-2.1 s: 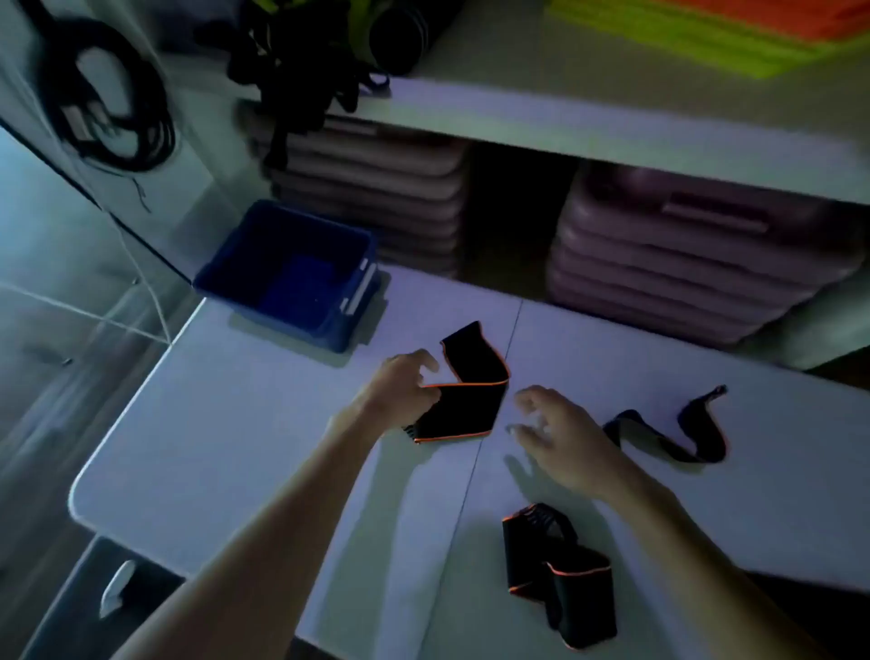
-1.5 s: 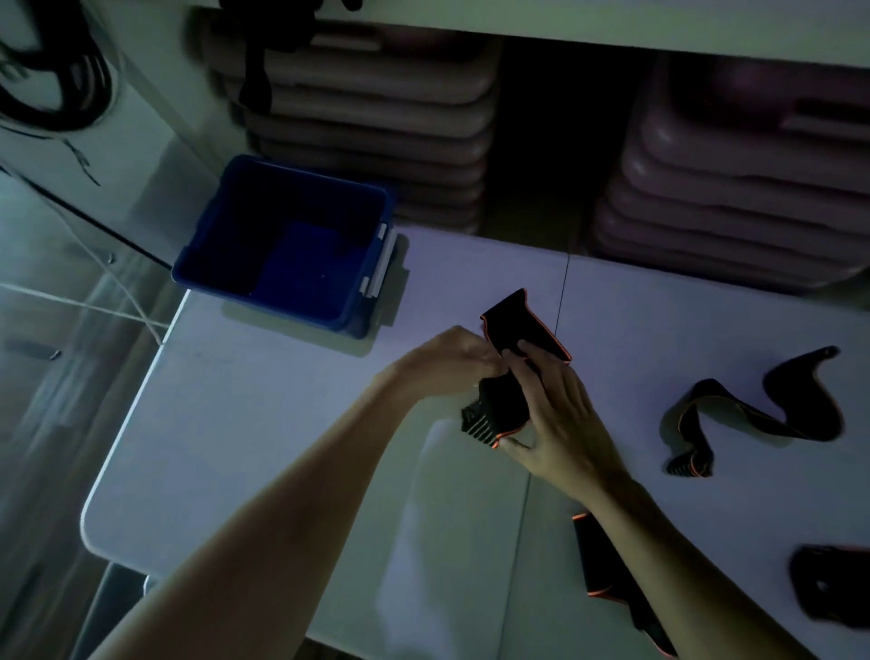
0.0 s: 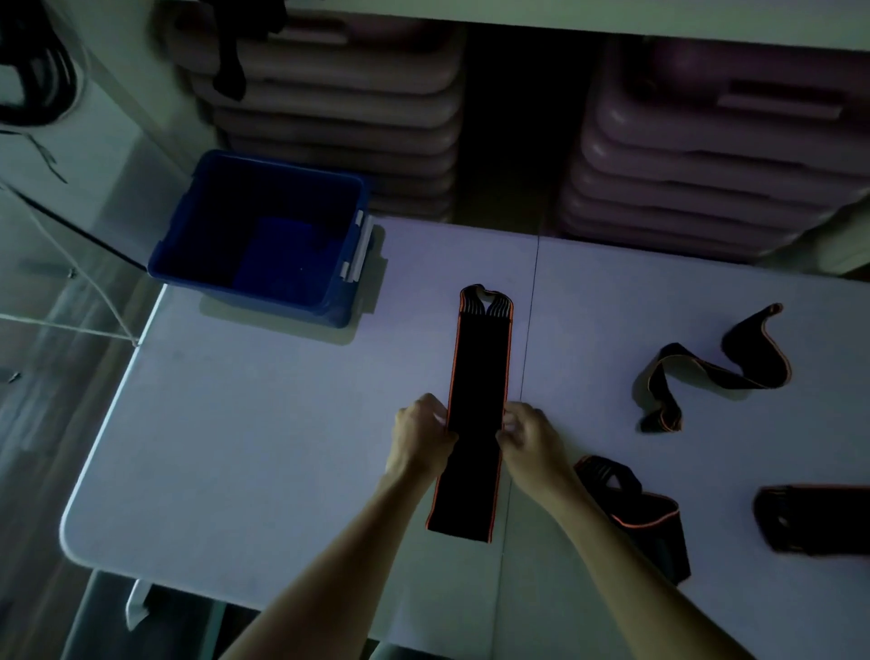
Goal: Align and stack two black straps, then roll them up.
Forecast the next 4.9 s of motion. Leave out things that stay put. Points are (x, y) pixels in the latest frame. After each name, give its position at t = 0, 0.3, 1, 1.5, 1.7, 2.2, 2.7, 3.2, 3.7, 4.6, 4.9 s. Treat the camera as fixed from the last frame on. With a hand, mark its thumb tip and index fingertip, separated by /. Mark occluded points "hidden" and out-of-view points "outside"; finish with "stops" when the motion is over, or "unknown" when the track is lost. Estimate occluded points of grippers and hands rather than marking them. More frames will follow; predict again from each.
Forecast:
black strap with orange edges: (642, 520) (642, 520) (653, 522) (674, 497) (706, 495) (683, 453) (539, 393) (489, 405) (479, 416) (472, 408) (472, 403)
left hand: (442, 432)/(447, 422) (464, 415)/(453, 401) (590, 530)/(586, 455) (616, 417)/(613, 427) (650, 424)/(635, 444) (632, 502)/(624, 493) (483, 448)/(475, 450) (457, 462)/(448, 461) (447, 484)/(434, 463) (465, 324)/(457, 321) (461, 307)/(458, 319)
right hand: (501, 432)/(496, 409) (578, 448)/(567, 428) (672, 540)/(682, 527) (704, 509)/(706, 498) (700, 463)/(691, 439) (720, 403)/(718, 416) (602, 325)/(588, 332) (529, 340)/(534, 357) (516, 351)/(522, 372) (508, 346)/(501, 353) (507, 345)/(505, 344)

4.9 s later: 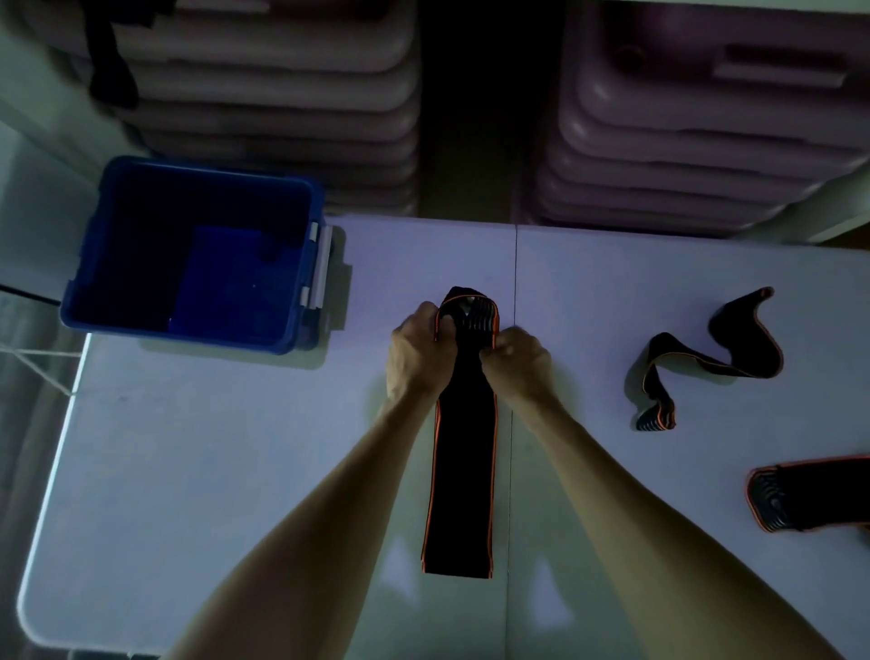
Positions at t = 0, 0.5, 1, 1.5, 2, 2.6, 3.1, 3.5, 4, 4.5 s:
black strap with orange edges: (465, 433) (465, 436) (465, 434) (465, 435) (465, 435) (466, 435) (466, 437) (464, 443) (467, 454) (466, 457)
left hand: (442, 320)/(439, 333) (456, 333)/(438, 358) (448, 306)/(438, 317) (445, 323)/(443, 321) (443, 334)/(439, 330) (442, 409)/(440, 420) (434, 470)/(436, 480) (428, 518)/(436, 524) (432, 589)/(447, 549) (445, 544)/(441, 523)
right hand: (495, 355)/(493, 355) (496, 335)/(503, 349) (489, 311)/(496, 316) (490, 326)/(497, 324) (511, 347)/(505, 337) (508, 439)/(498, 434) (514, 496)/(498, 491) (507, 526)/(492, 513) (502, 597)/(471, 559) (471, 554)/(474, 513)

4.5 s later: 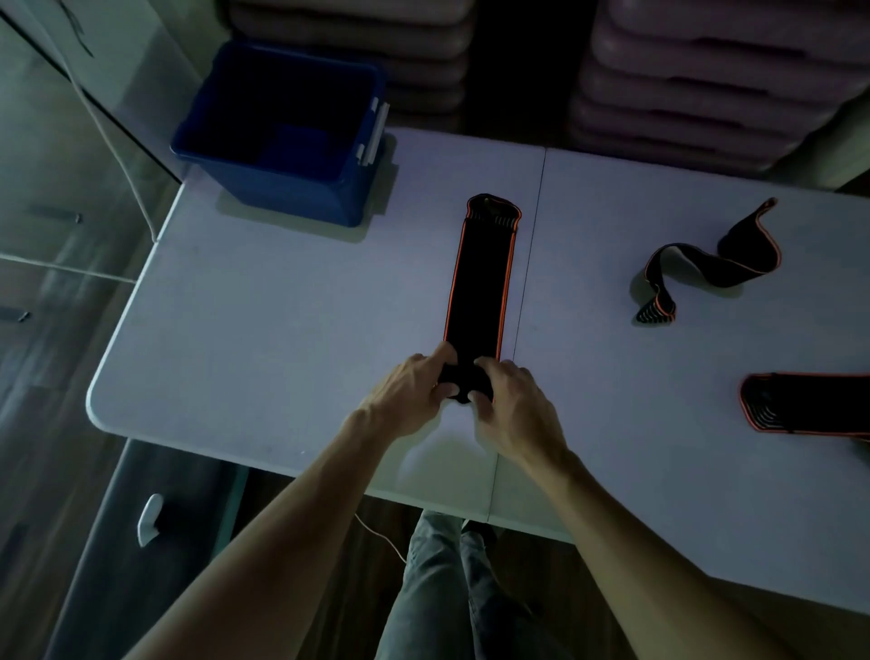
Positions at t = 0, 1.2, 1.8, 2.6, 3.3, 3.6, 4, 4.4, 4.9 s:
black strap with orange edges: (477, 306) (484, 283) (485, 272) (487, 251) (489, 250) (492, 233) (491, 224) (450, 256) (298, 308)
black strap with orange edges: (477, 306) (484, 283) (485, 272) (487, 251) (489, 250) (492, 233) (491, 224) (450, 256) (298, 308)
left hand: (449, 384)/(448, 365) (464, 345)/(461, 338) (466, 304)/(471, 295) (473, 257)/(457, 254) (444, 281)/(469, 243) (471, 237)/(470, 234) (483, 225)/(467, 222) (445, 247)/(425, 253) (284, 302)/(275, 306)
right hand: (472, 389)/(478, 359) (486, 344)/(479, 331) (493, 346)/(495, 315) (486, 308)/(499, 254) (491, 290)/(496, 242) (495, 247)/(523, 228) (496, 228)/(510, 217) (453, 266)/(465, 252) (300, 319)/(312, 307)

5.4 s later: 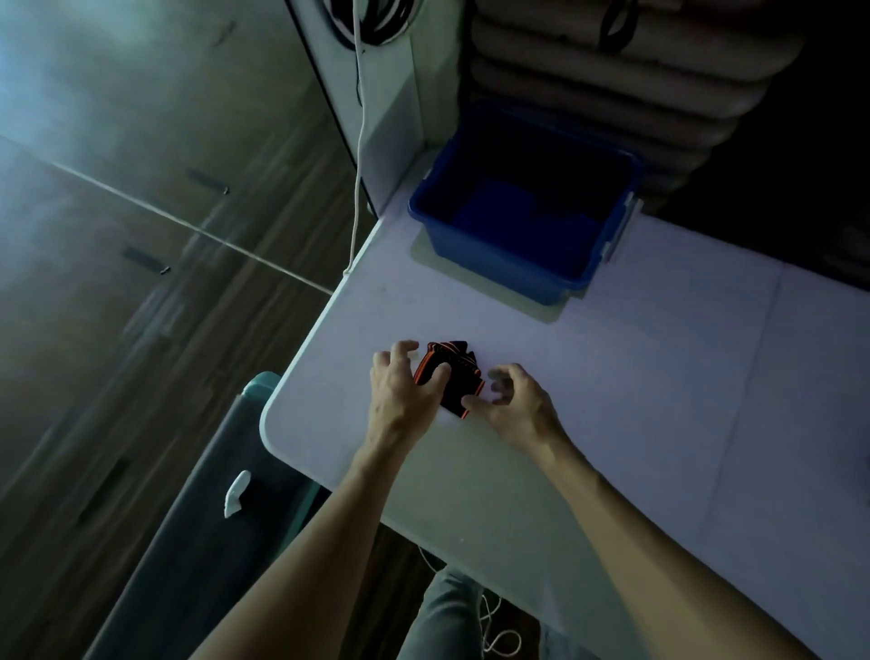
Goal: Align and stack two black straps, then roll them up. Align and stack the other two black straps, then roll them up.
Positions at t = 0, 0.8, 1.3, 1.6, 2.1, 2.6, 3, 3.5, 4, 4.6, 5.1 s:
left hand: (442, 364)/(418, 346) (806, 436)/(803, 443) outside outside outside outside outside outside outside outside outside
right hand: (463, 396)/(490, 370) outside outside outside outside outside outside outside outside outside outside

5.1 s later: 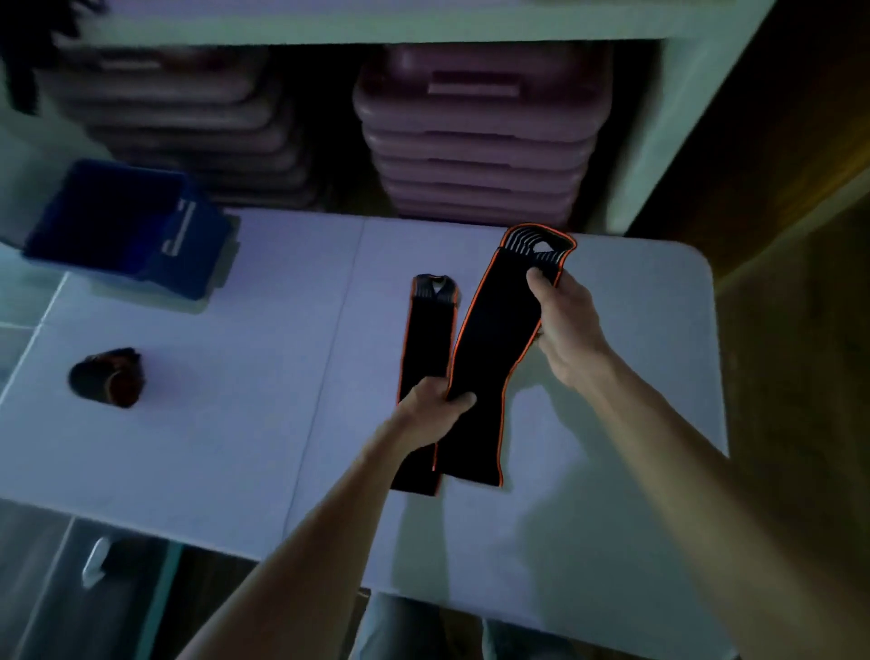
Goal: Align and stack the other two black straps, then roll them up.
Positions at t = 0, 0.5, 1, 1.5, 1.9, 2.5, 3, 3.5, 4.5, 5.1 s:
black strap with orange edges: (424, 367) (424, 367) (424, 367) (410, 382) (412, 379) (412, 378) (416, 379) (417, 381) (415, 384) (407, 375)
black strap with orange edges: (491, 354) (410, 380) (412, 387) (416, 389) (417, 386) (417, 383) (420, 383) (419, 383) (416, 384) (411, 374)
left hand: (472, 396)/(464, 408) (404, 440)/(390, 428) (404, 322)/(399, 319) (412, 298)/(404, 294) (408, 292)/(406, 296) (408, 300)/(402, 309) (408, 341)/(402, 343) (399, 374)/(395, 378) (380, 460)/(386, 440) (392, 461)/(395, 445)
right hand: (526, 270)/(510, 272) (426, 316)/(414, 317) (430, 306)/(433, 315) (444, 306)/(441, 307) (456, 298)/(454, 299) (461, 318)/(447, 315) (453, 345)/(450, 352) (452, 380)/(449, 383) (410, 513)/(410, 476) (406, 463)/(410, 445)

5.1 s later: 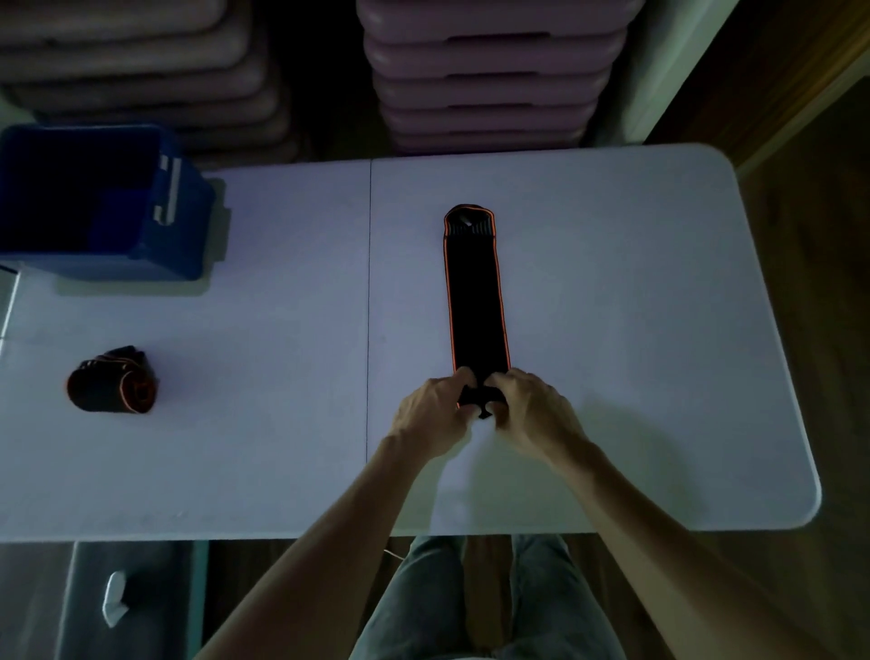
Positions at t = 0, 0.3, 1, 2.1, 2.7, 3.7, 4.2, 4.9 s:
black strap with orange edges: (476, 310) (476, 306) (477, 300) (478, 269) (474, 260) (468, 238) (465, 243) (377, 258)
black strap with orange edges: (476, 310) (476, 306) (477, 300) (478, 269) (474, 260) (468, 238) (465, 243) (377, 258)
left hand: (474, 402)/(472, 387) (476, 393)/(474, 374) (480, 393)/(481, 386) (469, 340)/(470, 312) (469, 289)/(454, 273) (459, 251)/(440, 246) (462, 249)/(448, 244) (371, 257)/(361, 247)
right hand: (492, 400)/(488, 383) (508, 415)/(491, 382) (500, 387)/(490, 374) (493, 329)/(494, 318) (506, 317)/(496, 281) (488, 245)/(490, 230) (478, 261)/(485, 245) (393, 244)/(392, 223)

